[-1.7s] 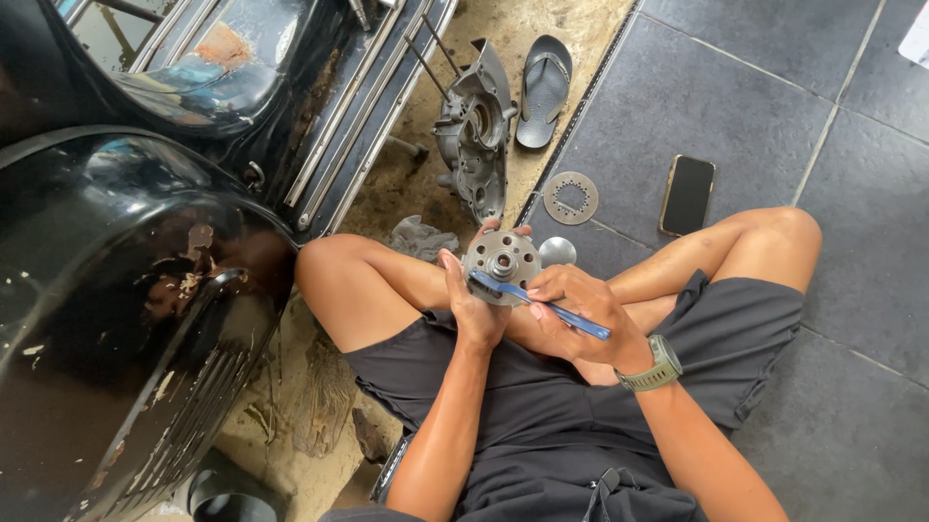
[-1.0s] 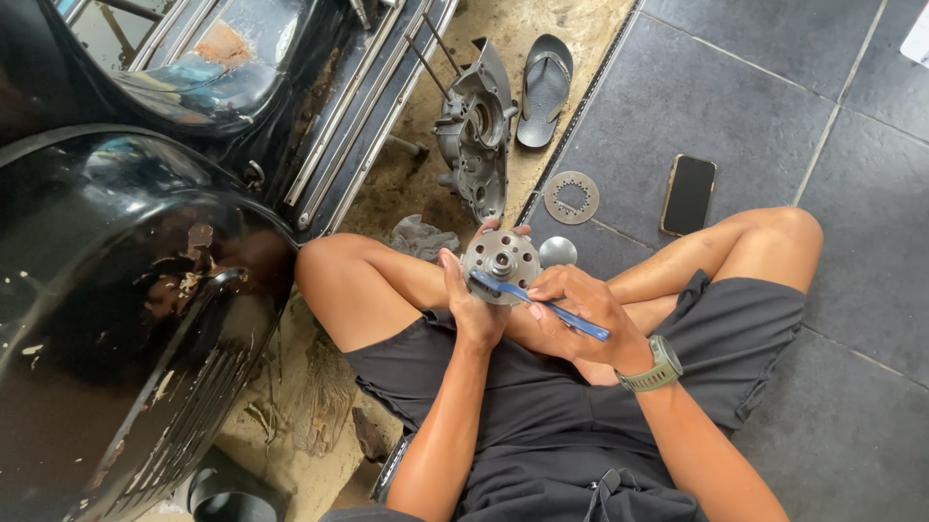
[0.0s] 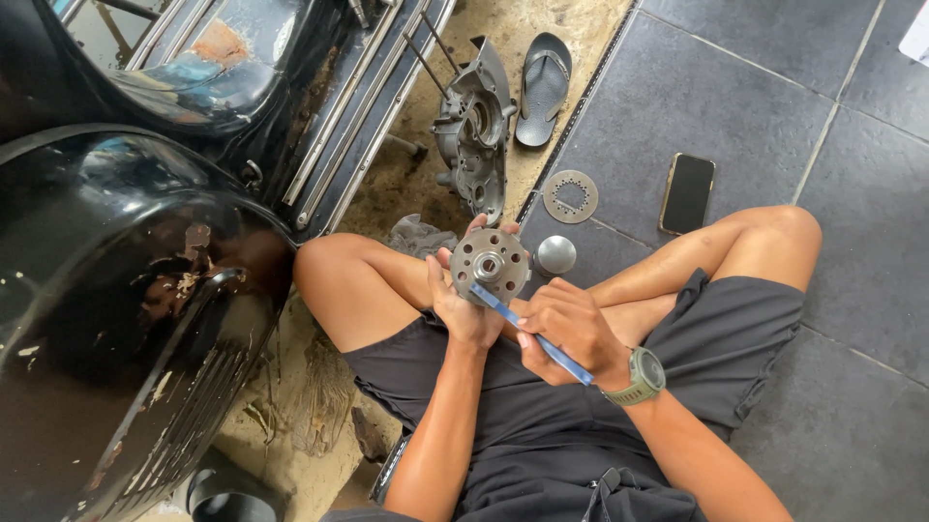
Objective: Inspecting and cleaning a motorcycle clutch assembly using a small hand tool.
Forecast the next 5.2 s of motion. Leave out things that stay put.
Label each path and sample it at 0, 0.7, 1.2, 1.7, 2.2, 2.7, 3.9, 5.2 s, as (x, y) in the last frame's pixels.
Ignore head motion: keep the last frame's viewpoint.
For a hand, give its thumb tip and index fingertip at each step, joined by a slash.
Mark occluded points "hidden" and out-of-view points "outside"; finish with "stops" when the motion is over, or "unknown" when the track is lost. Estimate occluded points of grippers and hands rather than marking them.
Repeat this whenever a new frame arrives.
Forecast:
blue toothbrush: (531, 334) (516, 333) (517, 322) (521, 319) (518, 313) (518, 313) (518, 321) (513, 311)
right hand: (521, 327)/(522, 329) (505, 340)/(509, 331) (511, 327)/(513, 323) (510, 323)/(516, 319) (509, 315)/(513, 311) (510, 314)/(512, 310) (505, 322)/(509, 318) (504, 315)/(506, 311)

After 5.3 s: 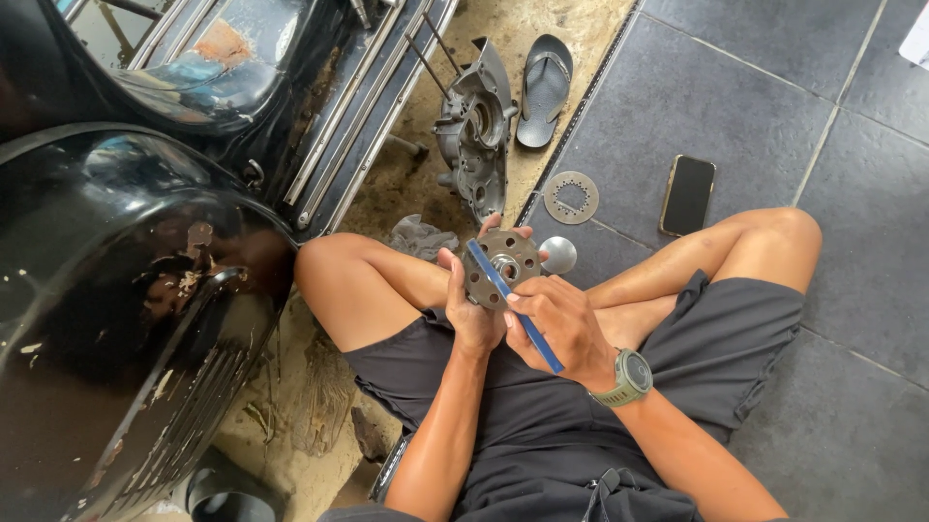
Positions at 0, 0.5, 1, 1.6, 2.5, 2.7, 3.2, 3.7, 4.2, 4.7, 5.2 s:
round metal clutch hub with holes: (501, 267) (501, 270) (505, 271) (504, 269) (507, 271) (503, 272) (492, 271) (465, 267) (465, 265) (475, 261) (496, 259)
blue toothbrush: (515, 304) (515, 313) (522, 303) (523, 303) (532, 302) (537, 297) (508, 327) (488, 330) (504, 332) (545, 308) (556, 303)
left hand: (439, 259)/(492, 217) (435, 260)/(492, 217) (434, 260)/(496, 217) (441, 261)/(496, 218) (450, 260)/(505, 223) (441, 259)/(504, 224) (436, 259)/(484, 221) (415, 275)/(438, 224) (414, 271)/(441, 221) (421, 263)/(450, 215) (437, 246)/(443, 218)
right hand: (503, 309)/(508, 303) (506, 316)/(509, 312) (512, 306)/(516, 304) (513, 302)/(518, 301) (522, 302)/(526, 301) (527, 293)/(530, 294) (499, 328)/(502, 328) (480, 336)/(480, 331) (496, 334)/(495, 332) (540, 313)/(536, 305) (550, 311)/(547, 298)

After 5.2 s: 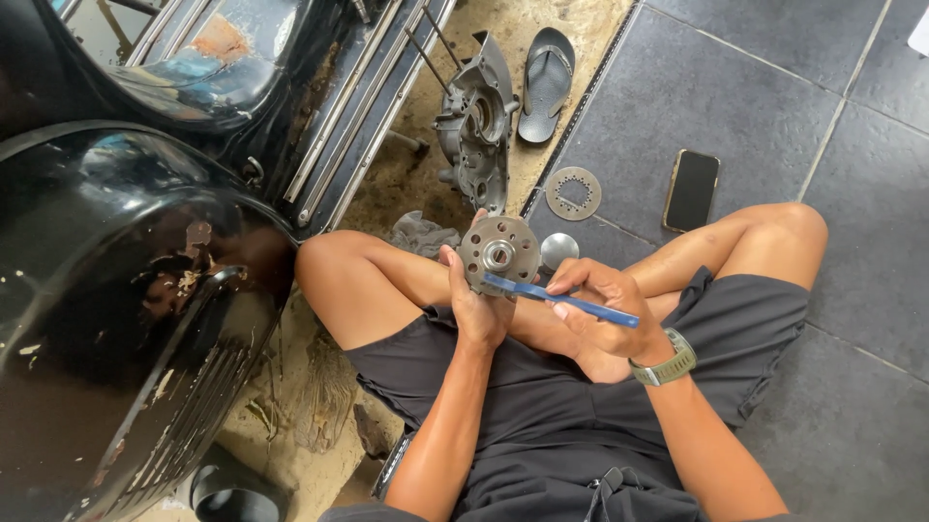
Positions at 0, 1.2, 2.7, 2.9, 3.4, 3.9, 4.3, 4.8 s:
round metal clutch hub with holes: (499, 255) (512, 256) (515, 256) (518, 256) (519, 260) (512, 252) (526, 263) (537, 267)
blue toothbrush: (560, 300) (595, 281) (610, 256) (610, 257) (629, 247) (601, 264) (609, 258) (595, 258)
left hand: (440, 242)/(446, 214) (527, 262)/(506, 240) (527, 263)/(512, 249) (526, 264)/(516, 264) (521, 265)/(503, 233) (519, 258)/(481, 231) (537, 275)/(497, 240) (548, 280)/(512, 241)
right hand: (554, 309)/(551, 295) (579, 286)/(578, 279) (605, 257)/(618, 251) (604, 259)/(615, 252) (626, 247)/(637, 242) (596, 265)/(610, 263) (613, 257)/(623, 255) (597, 261)/(607, 261)

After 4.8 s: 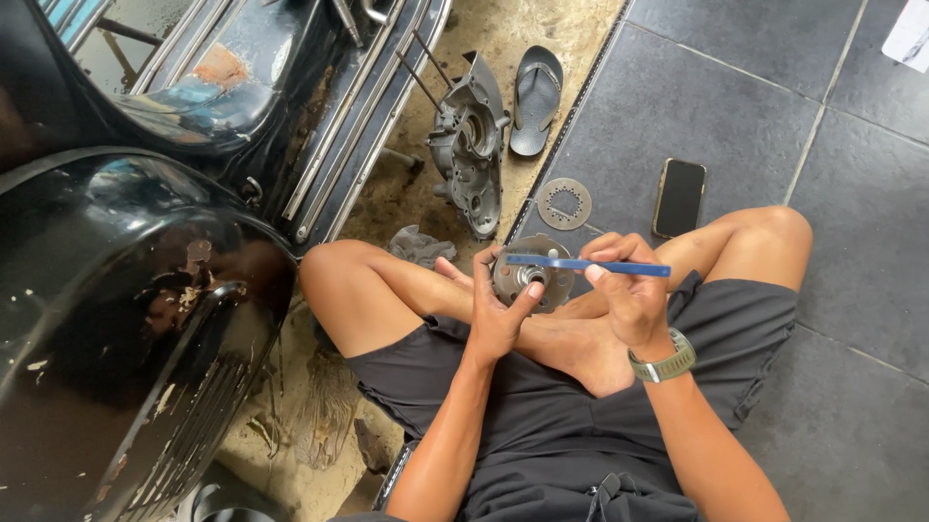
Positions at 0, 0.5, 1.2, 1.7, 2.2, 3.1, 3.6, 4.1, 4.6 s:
blue toothbrush: (588, 264) (617, 257) (609, 255) (597, 258) (613, 257) (596, 262) (597, 261) (598, 262) (574, 268)
right hand: (590, 267)/(600, 266) (620, 257)/(633, 256) (612, 257)/(623, 257) (600, 262)/(608, 258) (618, 260)/(629, 256) (599, 263)/(609, 263) (602, 262)/(612, 264) (598, 261)/(608, 263) (573, 272)/(581, 270)

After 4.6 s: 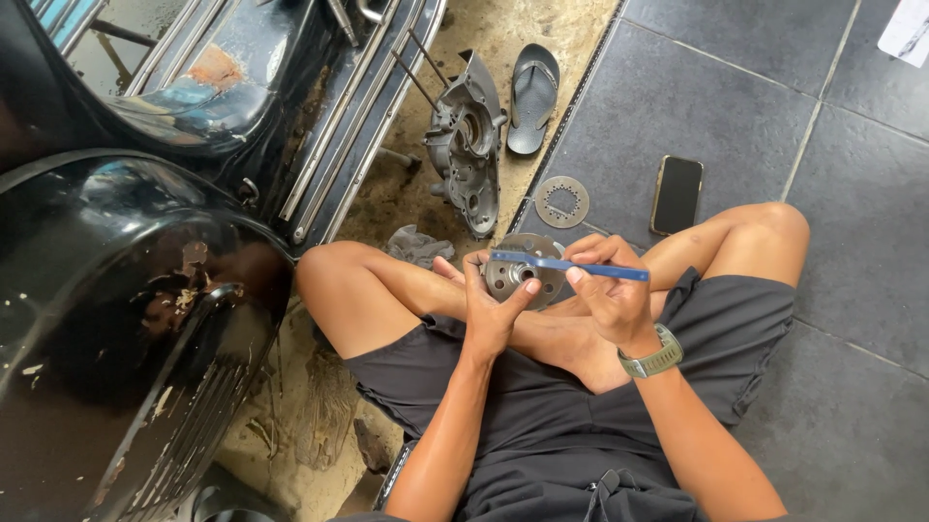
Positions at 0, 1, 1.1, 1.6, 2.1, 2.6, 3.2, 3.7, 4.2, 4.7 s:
round metal clutch hub with holes: (523, 271) (527, 270) (523, 268) (518, 269) (504, 264) (517, 265) (522, 266) (537, 272) (544, 278) (546, 282)
blue toothbrush: (570, 265) (586, 261) (579, 263) (592, 258) (626, 260) (584, 261) (607, 254) (604, 255) (590, 255) (609, 246)
left hand: (540, 285)/(497, 260) (547, 284)/(508, 241) (539, 280)/(499, 239) (524, 275)/(491, 240) (516, 265)/(470, 237) (516, 268)/(493, 242) (529, 277)/(500, 240) (552, 287)/(522, 243) (568, 296)/(539, 245) (565, 301)/(541, 249)
right hand: (569, 270)/(578, 268) (587, 263)/(596, 261) (579, 266)/(586, 264) (595, 260)/(604, 259) (627, 256)/(638, 259) (582, 261)/(589, 259) (613, 252)/(618, 254) (610, 255)/(617, 253) (595, 255)/(613, 243) (615, 247)/(627, 237)

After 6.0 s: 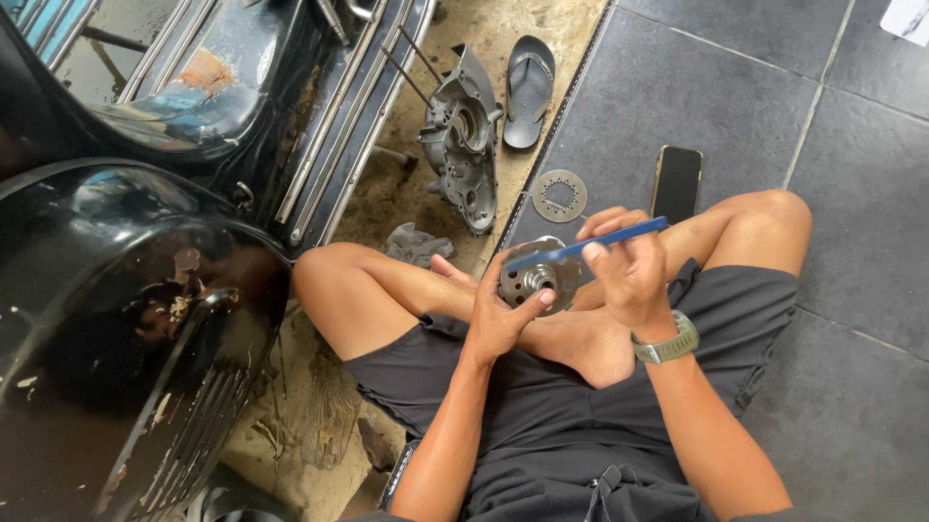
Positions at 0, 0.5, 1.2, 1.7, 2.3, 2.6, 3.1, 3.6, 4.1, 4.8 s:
round metal clutch hub with holes: (537, 278) (538, 278) (536, 274) (530, 269) (524, 269) (520, 267) (524, 267) (515, 267) (526, 269) (525, 268)
left hand: (553, 292)/(532, 245) (554, 291)/(534, 246) (551, 287)/(529, 243) (543, 284)/(519, 244) (538, 282)/(502, 240) (533, 281)/(496, 245) (540, 282)/(501, 245) (527, 277)/(490, 245) (539, 281)/(501, 247) (544, 283)/(504, 257)
right hand: (589, 246)/(599, 240) (602, 243)/(614, 237) (608, 238)/(621, 233) (592, 241)/(608, 237) (598, 239)/(611, 234) (598, 240)/(614, 235) (583, 247)/(598, 242) (595, 241)/(610, 234) (577, 249)/(593, 243) (580, 249)/(595, 242)

